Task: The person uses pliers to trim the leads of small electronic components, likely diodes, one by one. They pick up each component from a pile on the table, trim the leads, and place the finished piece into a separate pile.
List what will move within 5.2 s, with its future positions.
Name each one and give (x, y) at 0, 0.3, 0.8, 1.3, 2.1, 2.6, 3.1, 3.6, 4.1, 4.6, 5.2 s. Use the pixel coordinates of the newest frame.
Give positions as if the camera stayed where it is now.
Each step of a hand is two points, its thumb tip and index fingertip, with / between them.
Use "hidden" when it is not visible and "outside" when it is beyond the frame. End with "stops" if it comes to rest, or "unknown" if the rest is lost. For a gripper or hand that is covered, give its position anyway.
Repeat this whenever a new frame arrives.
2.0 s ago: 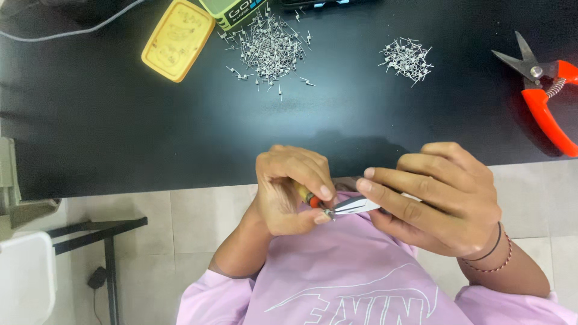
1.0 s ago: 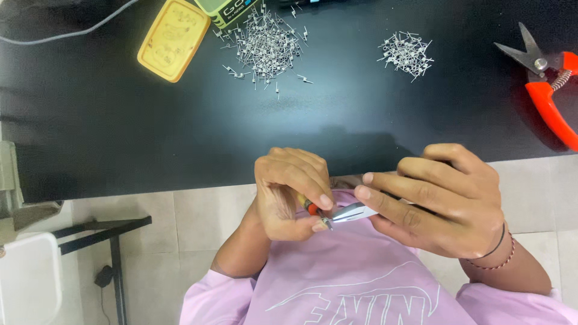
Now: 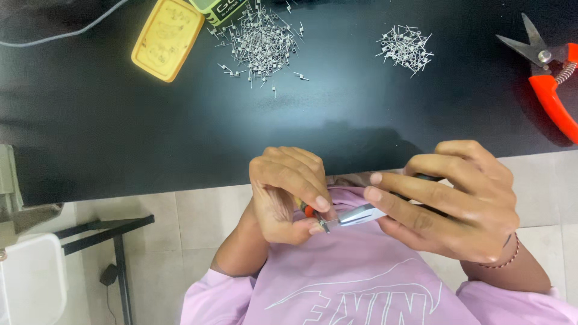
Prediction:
black-handled flat-nose pliers: (385, 209) (379, 211) (392, 176) (434, 91) (431, 112) (401, 125) (372, 131) (365, 134) (364, 137) (372, 138) (364, 136)
yellow-handled rod tool with orange collar: (306, 209) (307, 210) (281, 154) (259, 119) (305, 155) (319, 147) (285, 131) (287, 137) (288, 137) (282, 137) (288, 138)
small coiled metal component with wire leads: (324, 224) (326, 225) (318, 137) (345, 126) (385, 110) (357, 118) (309, 107) (319, 112) stops
left hand: (328, 223)/(326, 207) (329, 226)/(326, 209) (311, 135)/(309, 142) (273, 106)/(256, 72) (327, 144)/(338, 123) (347, 135)/(354, 115) (306, 114)/(310, 102) (312, 120)/(317, 111) (313, 115)/(310, 127) (307, 117)/(316, 109) (317, 126)/(318, 110)
right hand: (381, 212)/(370, 191) (378, 216)/(364, 193) (376, 173)/(375, 158) (432, 92)/(421, 78) (389, 111)/(388, 104) (358, 119)/(363, 112) (361, 139)/(348, 105) (348, 138)/(343, 111) (349, 144)/(342, 116) (355, 143)/(350, 113) (345, 140)/(344, 113)

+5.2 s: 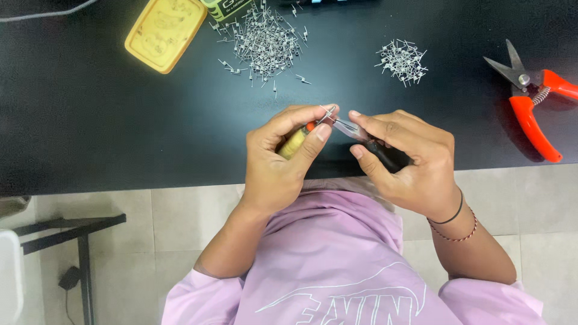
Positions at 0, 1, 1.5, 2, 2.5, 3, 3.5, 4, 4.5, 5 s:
black-handled flat-nose pliers: (371, 142) (374, 142) (379, 142) (377, 143) (380, 146) (390, 148) (410, 144) (442, 101) (456, 98) (441, 93)
yellow-handled rod tool with orange collar: (297, 139) (299, 136) (308, 135) (307, 140) (306, 146) (308, 171) (312, 204) (259, 111) (267, 121) (290, 133)
small coiled metal component with wire leads: (328, 114) (330, 115) (337, 112) (342, 117) (339, 123) (336, 123) (332, 231) hidden hidden hidden
left hand: (327, 129)/(329, 114) (318, 125)/(328, 115) (332, 125)/(333, 109) (335, 124)/(337, 118) (331, 136)/(338, 122) (327, 128)/(334, 122) (331, 234)/(340, 186) (274, 96)/(257, 48) (286, 108)/(275, 76) (312, 124)/(305, 95)
right hand: (352, 144)/(353, 118) (359, 148)/(358, 124) (363, 146)/(361, 124) (362, 147)/(362, 124) (364, 150)/(360, 127) (371, 154)/(370, 125) (392, 146)/(394, 119) (435, 107)/(438, 107) (446, 99)/(443, 103) (428, 91)/(439, 95)

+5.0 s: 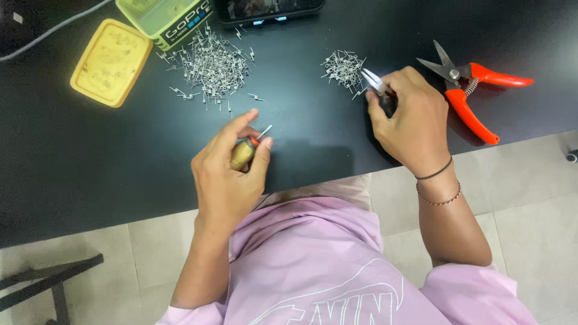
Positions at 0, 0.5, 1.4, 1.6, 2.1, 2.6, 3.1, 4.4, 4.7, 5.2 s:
black-handled flat-nose pliers: (384, 95) (369, 136) (333, 153) (330, 155) (329, 156) (335, 153) (328, 152) (330, 149) (335, 150) (338, 150)
yellow-handled rod tool with orange collar: (246, 151) (288, 166) (252, 161) (253, 162) (256, 159) (251, 160) (256, 159) (264, 136) (267, 166) (264, 153)
small coiled metal component with wire leads: hidden (328, 139) (283, 136) (285, 137) (288, 137) (281, 134) (282, 130) (281, 116) (289, 132) (293, 128)
left hand: (266, 139)/(254, 113) (316, 159)/(320, 140) (277, 141)/(280, 137) (278, 143)/(282, 138) (279, 140)/(278, 155) (274, 140)/(281, 131) (282, 146)/(282, 129) (270, 123)/(276, 115) (274, 141)/(289, 133) (288, 142)/(288, 126)
right hand: (373, 95)/(382, 97) (328, 141)/(336, 139) (316, 157)/(309, 133) (312, 160)/(306, 137) (316, 163)/(307, 138) (318, 158)/(312, 133) (311, 156)/(305, 132) (317, 153)/(311, 131) (321, 156)/(313, 135) (324, 154)/(315, 134)

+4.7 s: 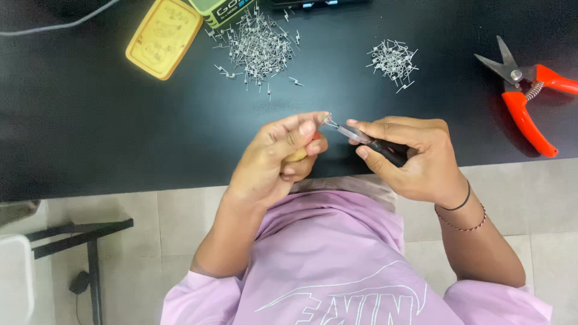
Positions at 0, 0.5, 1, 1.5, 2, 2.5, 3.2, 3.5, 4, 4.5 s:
black-handled flat-nose pliers: (373, 143) (376, 142) (377, 141) (377, 142) (375, 140) (378, 143) (419, 204) (395, 220) (397, 207) (430, 96)
yellow-handled rod tool with orange collar: (302, 151) (299, 137) (304, 140) (309, 142) (301, 140) (303, 145) (308, 202) (311, 208) (306, 197) (270, 130)
small coiled metal component with wire leads: (328, 119) (332, 115) (338, 116) (336, 116) (333, 117) (336, 120) (327, 223) (328, 232) (328, 214) hidden
left hand: (312, 126)/(327, 121) (325, 129)/(326, 113) (332, 121)/(332, 117) (334, 127)/(330, 112) (326, 128)/(329, 116) (327, 128)/(333, 118) (333, 227)/(326, 191) (332, 232)/(334, 203) (331, 215)/(332, 200) (288, 118)/(274, 82)
right hand: (357, 147)/(351, 124) (361, 145)/(354, 124) (362, 146)/(354, 124) (360, 145)/(354, 123) (361, 143)/(351, 124) (360, 146)/(352, 125) (396, 201)/(398, 175) (384, 219)/(374, 198) (383, 203)/(376, 181) (422, 93)/(421, 95)

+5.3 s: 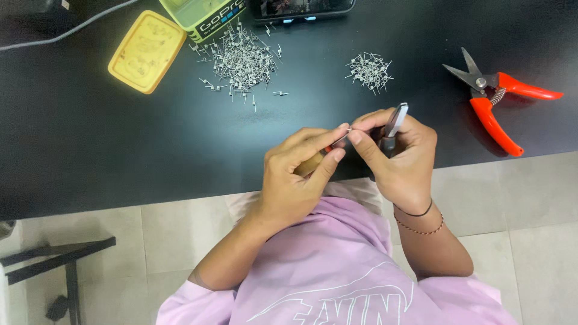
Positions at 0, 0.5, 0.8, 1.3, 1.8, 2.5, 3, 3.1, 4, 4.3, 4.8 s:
black-handled flat-nose pliers: (390, 135) (352, 153) (350, 153) (350, 155) (349, 153) (348, 149) (344, 148) (346, 148) (350, 152) stops
yellow-handled rod tool with orange collar: (312, 162) (277, 153) (276, 156) (274, 158) (277, 154) (274, 153) (284, 144) (284, 147) (279, 158) stops
small coiled metal component with wire leads: (349, 131) (303, 132) (304, 135) (308, 137) (311, 133) (299, 126) (304, 120) (305, 120) (308, 132) stops
left hand: (341, 150)/(345, 130) (303, 138)/(296, 117) (301, 143)/(301, 135) (298, 143)/(310, 136) (301, 136)/(300, 145) (301, 145)/(299, 127) (299, 130)/(299, 117) (299, 129)/(299, 118) (296, 141)/(306, 132) (306, 136)/(307, 129) (306, 142)/(306, 123)
right hand: (348, 131)/(356, 130) (339, 165)/(333, 140) (331, 159)/(329, 132) (333, 159)/(329, 136) (333, 157)/(329, 131) (331, 152)/(326, 130) (333, 150)/(327, 132) stops

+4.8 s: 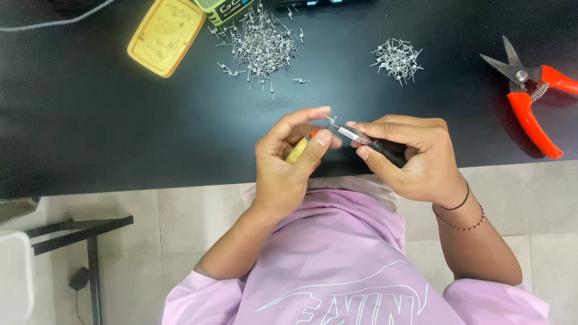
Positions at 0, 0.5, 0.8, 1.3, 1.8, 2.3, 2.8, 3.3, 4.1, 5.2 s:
black-handled flat-nose pliers: (373, 143) (380, 141) (379, 138) (379, 133) (439, 90) (433, 99) (427, 127) (393, 143) (372, 146) (372, 145)
yellow-handled rod tool with orange collar: (300, 147) hidden hidden hidden (260, 112) (280, 123) (325, 154) (313, 146) (300, 145) (301, 139)
small coiled metal component with wire leads: (331, 121) (330, 118) (326, 112) (330, 109) hidden hidden hidden hidden hidden hidden
small coiled metal component with wire leads: hidden hidden hidden hidden hidden (404, 111) (388, 119) (352, 125) (338, 122) (337, 120)
left hand: (326, 134)/(328, 113) (322, 122)/(327, 118) (319, 116)/(324, 112) (321, 115)/(328, 108) (280, 93)/(238, 43) (301, 113)/(286, 79) (354, 144)/(363, 125) (348, 134)/(350, 124) (329, 129)/(331, 125) (329, 123)/(323, 141)
right hand: (358, 145)/(350, 127) (367, 151)/(359, 122) (371, 133)/(368, 120) (372, 128)/(369, 114) (433, 105)/(436, 96) (427, 103)/(420, 105) (391, 116)/(392, 121) (356, 144)/(368, 123) (359, 153)/(352, 126) (360, 150)/(356, 125)

